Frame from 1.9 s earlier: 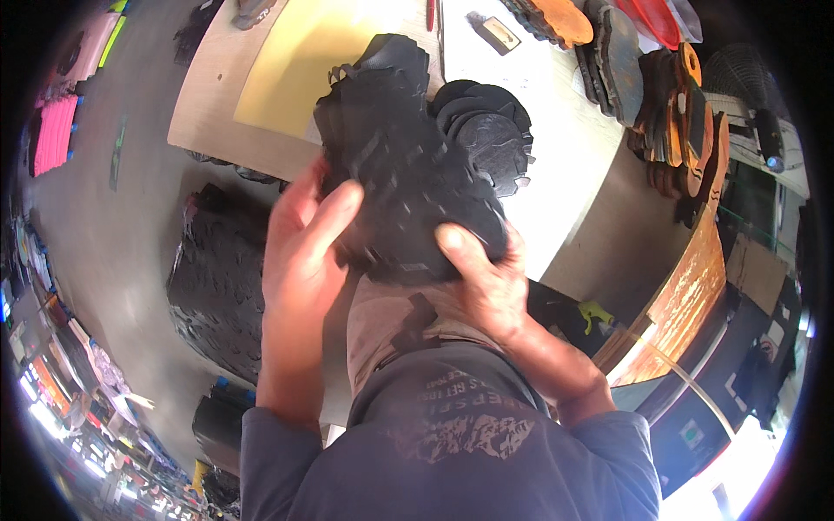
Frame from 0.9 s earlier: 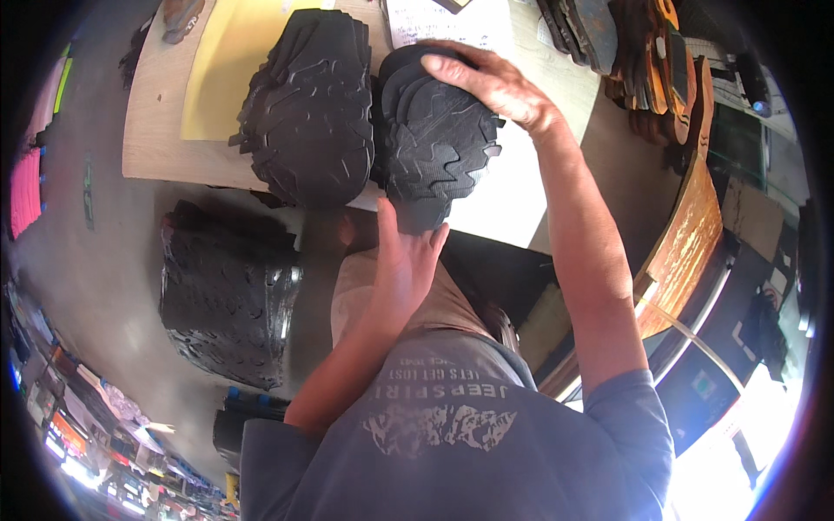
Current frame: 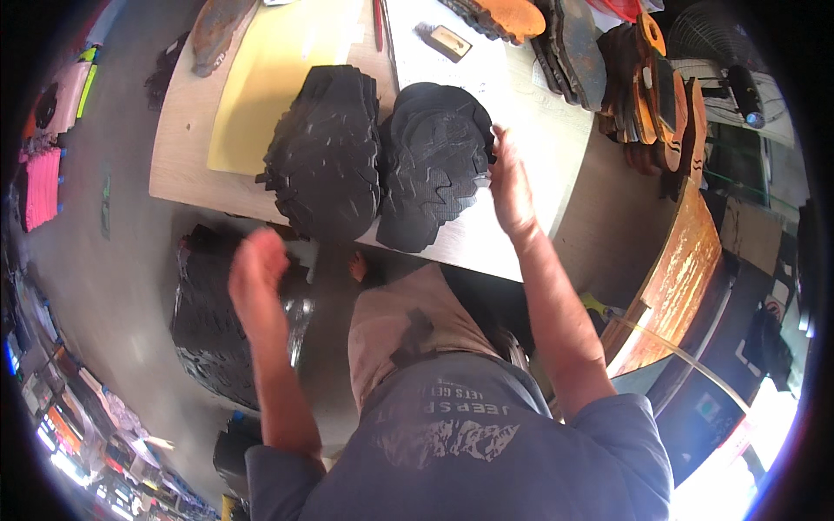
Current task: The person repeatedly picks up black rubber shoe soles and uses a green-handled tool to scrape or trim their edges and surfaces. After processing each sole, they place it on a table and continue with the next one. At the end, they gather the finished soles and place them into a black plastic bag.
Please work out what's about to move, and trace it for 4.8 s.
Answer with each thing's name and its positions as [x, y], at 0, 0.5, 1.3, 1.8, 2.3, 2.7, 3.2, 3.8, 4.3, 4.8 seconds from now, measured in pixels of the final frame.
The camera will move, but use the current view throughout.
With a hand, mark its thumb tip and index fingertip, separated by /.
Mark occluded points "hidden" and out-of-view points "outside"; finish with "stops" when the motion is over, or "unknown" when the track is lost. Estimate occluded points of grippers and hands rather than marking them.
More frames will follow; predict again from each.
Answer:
black plastic bag: hidden hidden hidden hidden [762, 352] [784, 358] [681, 277] [511, 356] [442, 390] [348, 351]
left hand: [248, 240]/[262, 230] [335, 120]/[314, 94] [278, 155]/[302, 135] [593, 244]/[591, 242] [599, 230]/[594, 232] [624, 256]/[619, 253] [651, 248]/[654, 230] [451, 297]/[478, 276] [369, 411]/[386, 329] [283, 342]/[294, 327]
right hand: [510, 133]/[486, 130] [489, 135]/[450, 127] unknown

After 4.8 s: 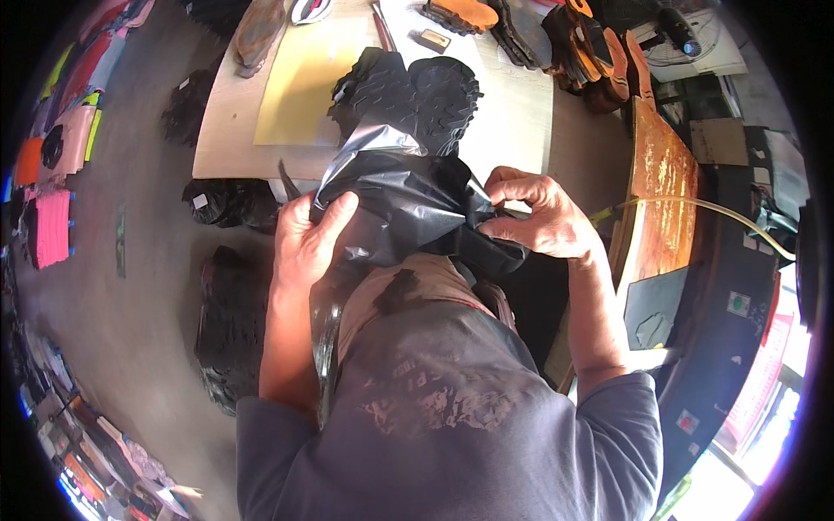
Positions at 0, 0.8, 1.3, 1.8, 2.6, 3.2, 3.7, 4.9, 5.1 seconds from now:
black plastic bag: [407, 202] [382, 240] [347, 262] [346, 234] [350, 288] [373, 263] [356, 253] [382, 279] [388, 306]
left hand: [352, 200]/[360, 192] [403, 273]/[409, 266] [339, 277]/[342, 278] [267, 281]/[263, 284] [284, 277]/[290, 256] [349, 278]/[349, 263] [331, 338]/[325, 308] [289, 303]/[283, 274] [274, 295]/[286, 266]
right hand: [481, 229]/[483, 207] [404, 276]/[414, 268] [362, 282]/[366, 268] [444, 195]/[428, 185] [390, 332]/[382, 275] [417, 281]/[402, 256] [482, 243]/[457, 217] [504, 242]/[487, 216] [493, 307]/[475, 251]

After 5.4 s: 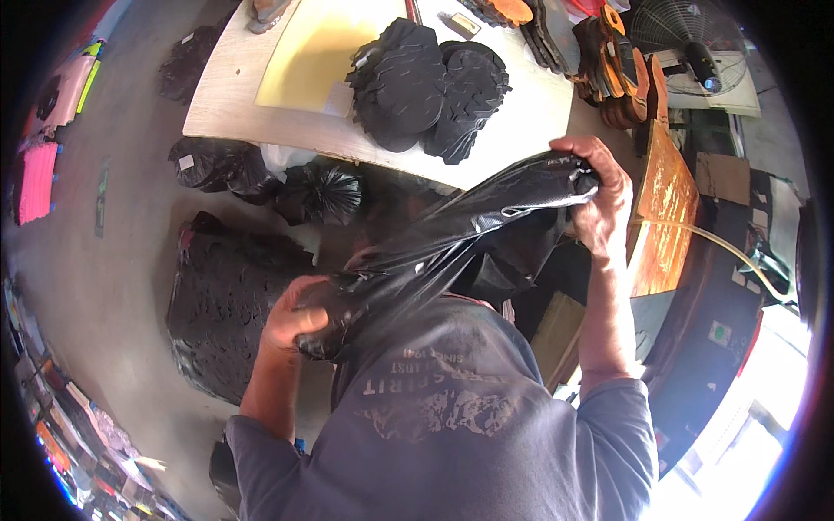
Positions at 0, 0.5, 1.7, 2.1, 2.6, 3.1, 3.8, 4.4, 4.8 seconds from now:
black plastic bag: [450, 241] [509, 115] [417, 92] [416, 77] [413, 91] [432, 77] [422, 98] [420, 97] [416, 117]
left hand: [323, 311]/[341, 276] [439, 175]/[429, 162] [338, 70]/[340, 78] [362, 35]/[358, 39] [323, 80]/[330, 88] [326, 107]/[326, 108] [329, 165]/[329, 163] [403, 22]/[398, 21] [395, 46]/[392, 50]
right hand: [560, 177]/[556, 143] [564, 90]/[545, 57] [498, 89]/[496, 90] [479, 89]/[475, 87] [495, 103]/[498, 105] [460, 158]/[449, 133] [471, 167]/[471, 153] [492, 53]/[491, 51] [475, 82]/[466, 82]

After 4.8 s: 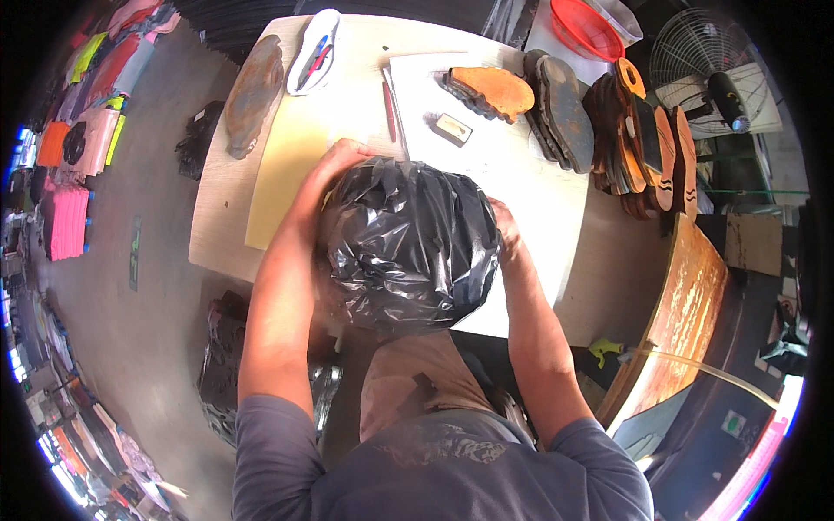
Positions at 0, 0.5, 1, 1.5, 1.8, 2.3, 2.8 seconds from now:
black plastic bag: [409, 245] [404, 242] [405, 238] [409, 234] [410, 230] stops
left hand: [381, 160]/[380, 162] [315, 218]/[323, 222] [336, 267]/[338, 257] [345, 298]/[327, 287] [410, 303]/[413, 301] [412, 308]/[413, 312] [411, 309]/[408, 314]
right hand: [472, 197]/[463, 195] [491, 244]/[482, 245] [481, 272]/[476, 278] [467, 288]/[468, 289] [466, 287]/[470, 290] [478, 291]/[484, 299] [499, 235]/[489, 233]

